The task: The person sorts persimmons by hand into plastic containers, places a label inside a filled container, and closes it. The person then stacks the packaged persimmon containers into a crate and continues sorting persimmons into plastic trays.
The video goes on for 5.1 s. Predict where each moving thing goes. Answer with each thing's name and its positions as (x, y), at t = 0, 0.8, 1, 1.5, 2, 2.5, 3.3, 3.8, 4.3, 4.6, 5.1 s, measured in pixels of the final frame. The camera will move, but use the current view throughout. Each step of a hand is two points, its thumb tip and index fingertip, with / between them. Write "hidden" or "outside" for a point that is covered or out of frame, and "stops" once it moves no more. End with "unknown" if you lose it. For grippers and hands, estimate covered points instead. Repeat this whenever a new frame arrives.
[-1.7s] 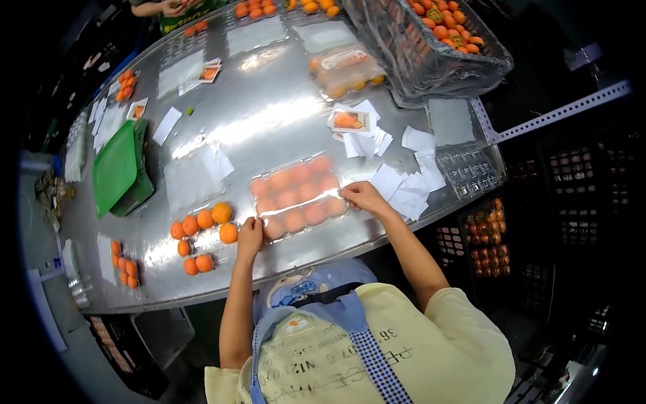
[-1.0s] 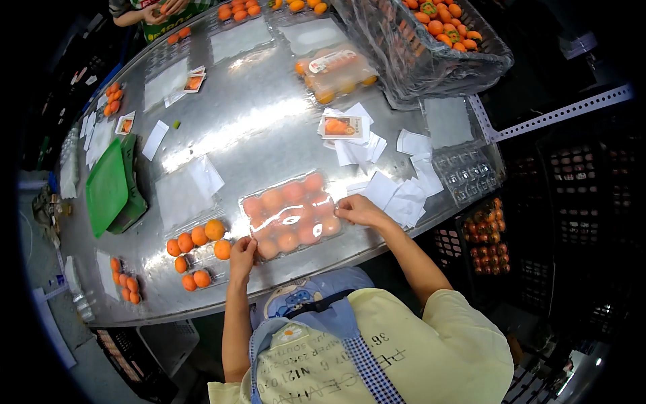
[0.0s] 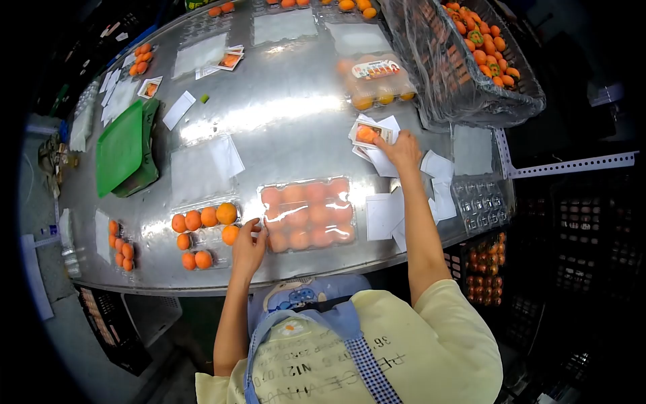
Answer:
printed persimmon label: (371, 134) (396, 125) (350, 177) (307, 237) (302, 239) (304, 241) (301, 249) (310, 236) (305, 238) (307, 229) (303, 218)
white label backing paper: hidden hidden hidden hidden hidden hidden (276, 237) (225, 270) (275, 288) (276, 278) (275, 266)
left hand: (264, 231)/(257, 220) (261, 230)/(256, 216) (292, 219)/(279, 196) (315, 232)/(312, 218) (291, 223)/(298, 241) (286, 220)/(297, 240) (241, 210)/(256, 207) (206, 231)/(208, 233) (287, 242)/(285, 244) (287, 232)/(283, 236) (286, 218)/(281, 224)
right hand: (381, 138)/(403, 133) (417, 130)/(418, 128) (378, 153)/(379, 148) (314, 221)/(313, 212) (311, 235)/(307, 233) (306, 236)/(304, 233) (311, 262)/(310, 264) (333, 229)/(336, 225) (328, 230)/(330, 227) (331, 220)/(335, 219) (326, 208)/(332, 208)

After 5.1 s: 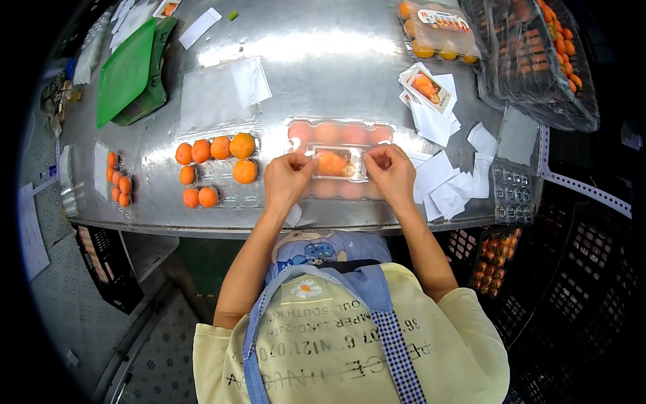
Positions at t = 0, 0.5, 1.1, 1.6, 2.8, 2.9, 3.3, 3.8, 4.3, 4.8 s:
clear clamshell container of persimmons: (339, 160) (339, 160) (339, 160) (339, 160) (318, 176) (275, 187) (129, 280) (121, 306) (105, 328) (92, 309)
printed persimmon label: (338, 164) (338, 161) (339, 163) (343, 171) (320, 173) (278, 188) (126, 276) (122, 304) (107, 324) (95, 309)
white label backing paper: (294, 215) (295, 212) (306, 221) (318, 231) hidden hidden hidden hidden hidden hidden
left hand: (317, 160)/(308, 166) (318, 157)/(308, 165) (320, 161)/(304, 162) (327, 174)/(316, 164) (277, 200)/(274, 177) (238, 227)/(236, 195) (132, 298)/(130, 286) (127, 314)/(128, 306) (110, 330)/(112, 332) (98, 313)/(97, 313)
right hand: (367, 157)/(374, 158) (368, 154)/(373, 155) (368, 155)/(383, 140) (341, 231)/(340, 191) (366, 196)/(359, 171) (327, 210)/(320, 179) (143, 282)/(144, 264) (109, 277)/(110, 271) (93, 273)/(91, 269) (111, 272)/(109, 271)

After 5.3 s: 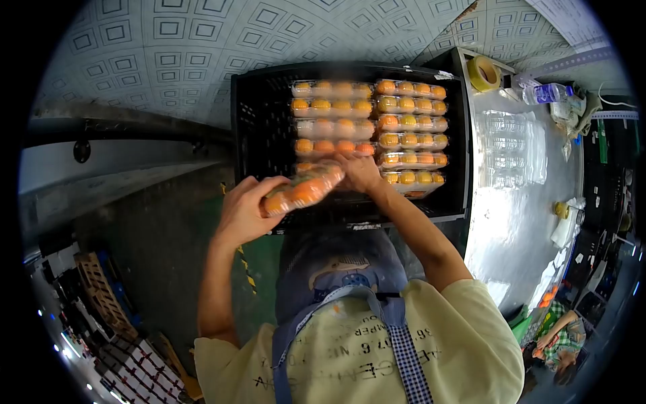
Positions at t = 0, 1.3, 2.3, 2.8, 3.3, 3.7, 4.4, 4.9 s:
clear clamshell container of persimmons: (303, 189) (342, 196) (339, 206) (340, 199) (340, 193) (349, 193) (347, 198) (347, 198)
left hand: (285, 209)/(285, 180) (340, 200)/(342, 186) (327, 215)/(331, 175) unknown
right hand: (339, 181)/(336, 158) (361, 197)/(360, 190) (346, 205)/(353, 182) (342, 157)/(348, 126) (343, 148)/(347, 126) (427, 207)/(429, 201) (467, 285)/(466, 283) (467, 284)/(466, 283)

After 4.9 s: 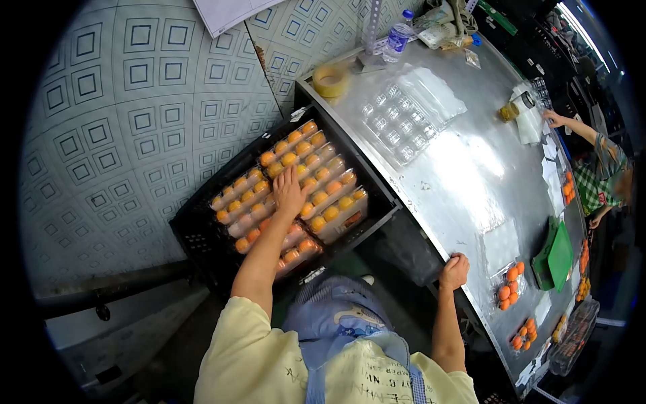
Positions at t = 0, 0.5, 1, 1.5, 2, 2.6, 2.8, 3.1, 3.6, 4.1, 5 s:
left hand: (309, 185)/(293, 165) (287, 171)/(278, 148) (431, 288)/(435, 275) (504, 339)/(509, 333) (519, 327)/(522, 319) (516, 334)/(517, 327) (514, 338)/(514, 331) (512, 342)/(513, 337) (528, 346)/(527, 341) (531, 346)/(529, 342) (527, 341)/(527, 337)
right hand: (456, 257)/(456, 256) (455, 258)/(456, 256) (436, 360)/(436, 356) (470, 378)/(471, 375) (508, 370)/(508, 367) (523, 352)/(530, 345) (520, 351)/(528, 342) (516, 350)/(525, 342) (525, 351)/(534, 345) (526, 353)/(536, 346) (559, 344)/(560, 341)

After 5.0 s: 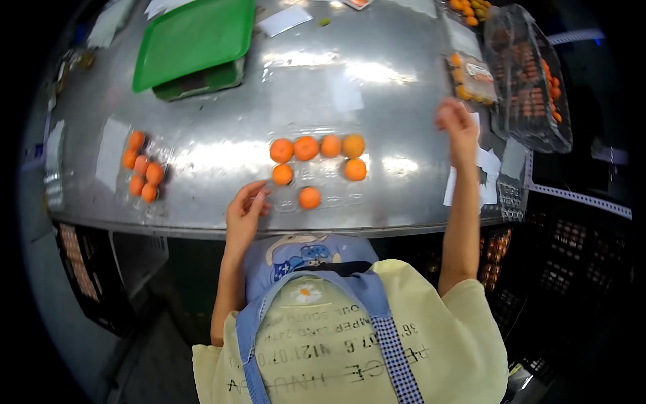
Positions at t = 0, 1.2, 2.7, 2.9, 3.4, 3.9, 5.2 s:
orange persimmon: (283, 175) (279, 175) (276, 194) (280, 196) (286, 196) (277, 199) (183, 210)
left hand: (262, 194)/(265, 182) (259, 195)/(262, 186) (279, 207)/(262, 180) (281, 210)/(261, 180) (285, 216)/(275, 182) (269, 208)/(270, 187) (186, 223)/(178, 194)
right hand: (445, 113)/(443, 105) (277, 187)/(278, 165) (283, 198)/(283, 180) (285, 187)/(281, 182) (292, 178)/(280, 191) (288, 185)/(281, 202) (243, 229)/(243, 227)

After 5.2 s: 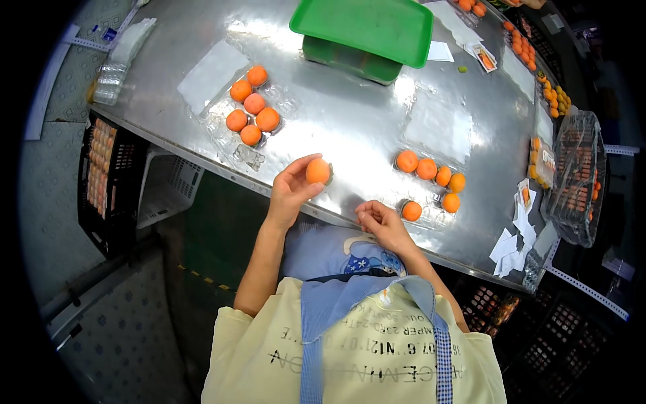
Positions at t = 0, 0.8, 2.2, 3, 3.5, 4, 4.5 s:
orange persimmon: (318, 172) (287, 102) stops
orange persimmon: (407, 161) (407, 161) (412, 173) (425, 208) (424, 205) (429, 199) (425, 198)
left hand: (323, 186)/(319, 154) (292, 108)/(283, 92) (394, 189)/(392, 162) (428, 224)/(429, 190) (422, 202)/(432, 201) (409, 182)/(425, 200) (413, 186)/(416, 186)
right hand: (361, 215)/(357, 213) (361, 212)/(361, 205) (411, 188)/(428, 163) (438, 213)/(441, 196) (437, 206)/(439, 189) (437, 214)/(437, 187) (443, 205)/(426, 193)

